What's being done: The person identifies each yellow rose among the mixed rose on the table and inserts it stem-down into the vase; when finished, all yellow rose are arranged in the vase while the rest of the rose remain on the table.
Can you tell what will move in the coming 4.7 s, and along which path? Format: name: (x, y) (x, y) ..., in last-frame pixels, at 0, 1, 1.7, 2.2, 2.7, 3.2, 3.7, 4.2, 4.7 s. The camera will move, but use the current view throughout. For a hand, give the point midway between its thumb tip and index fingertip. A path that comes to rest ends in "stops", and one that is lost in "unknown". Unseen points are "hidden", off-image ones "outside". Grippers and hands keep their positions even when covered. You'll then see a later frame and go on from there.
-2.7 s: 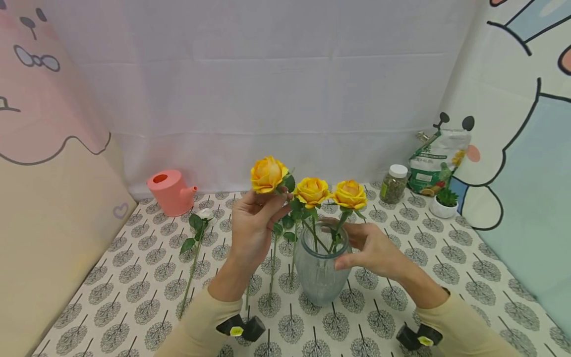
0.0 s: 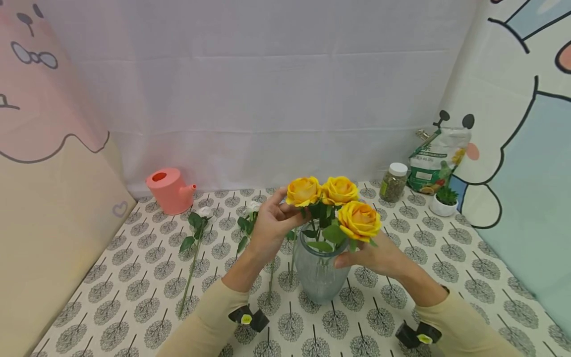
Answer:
yellow rose: hidden hidden hidden hidden hidden (299, 181) (288, 175) (258, 160) (231, 149)
left hand: (304, 201) (289, 199) (300, 210) (299, 213) unknown

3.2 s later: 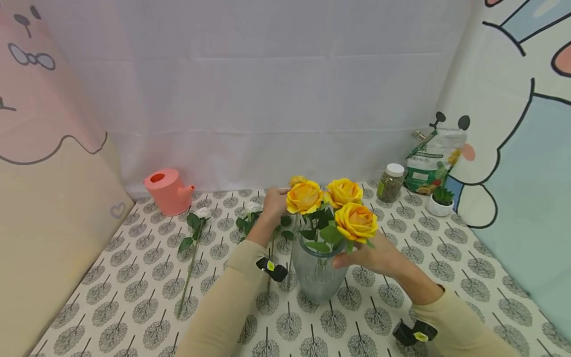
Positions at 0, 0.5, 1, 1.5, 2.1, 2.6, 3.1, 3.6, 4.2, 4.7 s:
yellow rose: (297, 181) (286, 176) (256, 161) (229, 150) (147, 149) (210, 178) (250, 175) (256, 167) (273, 173) (284, 185)
left hand: (291, 190) (285, 185) (259, 173) (236, 164) (174, 163) (225, 179) (258, 182) (267, 178) (283, 185) (294, 195)

